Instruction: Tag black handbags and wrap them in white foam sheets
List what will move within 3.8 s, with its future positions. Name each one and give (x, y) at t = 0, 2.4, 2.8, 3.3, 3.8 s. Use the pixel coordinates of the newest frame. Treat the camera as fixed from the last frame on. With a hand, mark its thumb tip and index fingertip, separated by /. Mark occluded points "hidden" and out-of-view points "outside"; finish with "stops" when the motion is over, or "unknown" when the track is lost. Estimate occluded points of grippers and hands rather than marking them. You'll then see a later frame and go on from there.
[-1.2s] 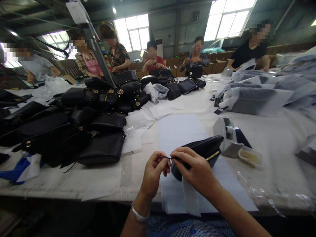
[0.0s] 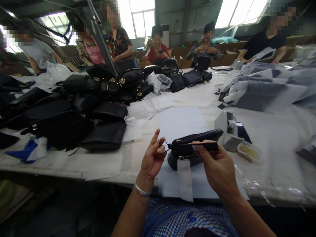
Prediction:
black handbag: (194, 147) (194, 147) (194, 153) (191, 154) (190, 157)
black hang tag: (205, 146) (162, 155) (149, 165) (134, 171) (160, 173)
left hand: (160, 142)/(158, 131) (155, 152)/(153, 145) (133, 168)/(125, 159) (125, 172)/(120, 167) (183, 180)/(167, 157)
right hand: (199, 148)/(200, 142) (183, 152)/(177, 137) (193, 146)/(192, 133) (196, 148)/(191, 133) (208, 153)/(196, 141)

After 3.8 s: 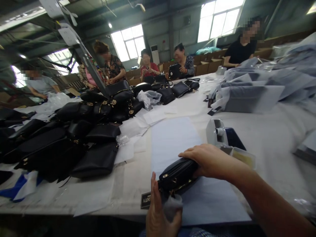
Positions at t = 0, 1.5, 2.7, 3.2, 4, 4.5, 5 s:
black handbag: (179, 176) (179, 152) (181, 152) (180, 150) (181, 158) (184, 161) (183, 153)
white foam sheet: (180, 151) (180, 151) (172, 132) (168, 126) (181, 136) (184, 143) (182, 146)
left hand: (173, 205)/(152, 181) (177, 167)/(177, 152) (171, 159)/(177, 153) (173, 161)/(174, 150) (170, 145)/(174, 143) (176, 155)/(180, 153) (184, 167)/(183, 156)
right hand: (194, 171)/(181, 159) (245, 162)/(240, 152) (176, 125)/(175, 123) (178, 119)/(176, 119) (199, 151)/(203, 141) (200, 161)/(202, 157) (194, 168)/(190, 156)

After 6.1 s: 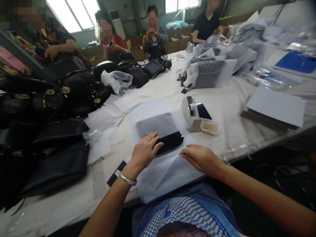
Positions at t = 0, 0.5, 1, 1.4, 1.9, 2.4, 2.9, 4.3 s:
white foam sheet: (165, 161) (165, 137) (162, 136) (160, 138) (160, 138) (160, 136) (160, 133) (159, 130)
left hand: (162, 144)/(160, 138) (156, 140)/(158, 136) (154, 137)/(155, 137) (156, 139)/(153, 137) (153, 130)/(151, 139) (154, 132)/(153, 138) (153, 132)/(151, 136) (166, 144)/(165, 134)
right hand: (184, 155)/(181, 156) (168, 125)/(167, 124) (167, 130)/(167, 129) (164, 139)/(158, 128) (174, 152)/(173, 156) (168, 130)/(163, 120) (167, 125)/(167, 126) (196, 114)/(196, 117)

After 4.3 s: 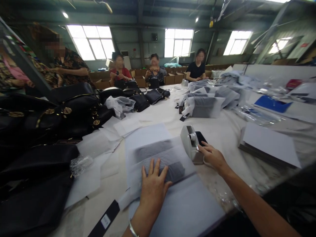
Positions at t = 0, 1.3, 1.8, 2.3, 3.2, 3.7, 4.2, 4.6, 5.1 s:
strip of clear tape: hidden (188, 158) (166, 148) stops
strip of clear tape: hidden hidden hidden hidden (202, 161) (208, 154) (150, 156) (143, 155) (150, 152)
left hand: (169, 180)/(168, 167) (165, 178)/(167, 167) (165, 179)/(167, 167) (165, 179)/(167, 167) (165, 178)/(167, 167) (162, 174)/(165, 160) (141, 166)/(142, 151) (141, 169)/(142, 152) (141, 170)/(145, 153)
right hand: (198, 146)/(197, 149) (192, 162)/(188, 163) (168, 151)/(170, 148) (196, 142)/(196, 144) (203, 162)/(201, 163) (218, 161)/(208, 160) (154, 163)/(159, 159) (147, 163)/(147, 151) (149, 146)/(151, 141)

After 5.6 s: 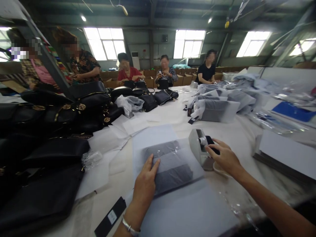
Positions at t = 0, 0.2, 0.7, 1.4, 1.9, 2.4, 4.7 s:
black handbag: (168, 167) (167, 166) (167, 165) (166, 165) (167, 168) (166, 168) (163, 160)
white foam sheet: (169, 167) (169, 167) (168, 165) (168, 165) (168, 167) (167, 168) (164, 159)
strip of clear tape: hidden hidden (214, 158) (209, 165) (157, 157) (154, 158) (151, 152)
left hand: (147, 175)/(159, 160) (148, 173)/(159, 159) (149, 173)/(158, 159) (149, 173)/(158, 158) (147, 172)/(151, 153) (146, 173)/(150, 153) (152, 173)/(163, 167)
right hand: (206, 147)/(206, 147) (209, 151)/(207, 154) (218, 160)/(215, 159) (213, 171)/(208, 169) (161, 162)/(166, 162) (157, 161)/(159, 157) (179, 182)/(168, 160)

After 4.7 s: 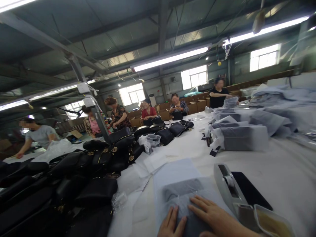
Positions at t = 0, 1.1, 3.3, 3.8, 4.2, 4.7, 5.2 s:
black handbag: (187, 207) (187, 199) (226, 148) stops
black hang tag: hidden (155, 217) (211, 156) stops
white foam sheet: (187, 205) (190, 204) (225, 146) stops
black handbag: (84, 227) (84, 227) (84, 227) (84, 233) outside outside (170, 229)
left hand: (175, 227)/(185, 218) (163, 207)/(154, 197) unknown
right hand: outside/(188, 208) (182, 189)/(177, 173) unknown

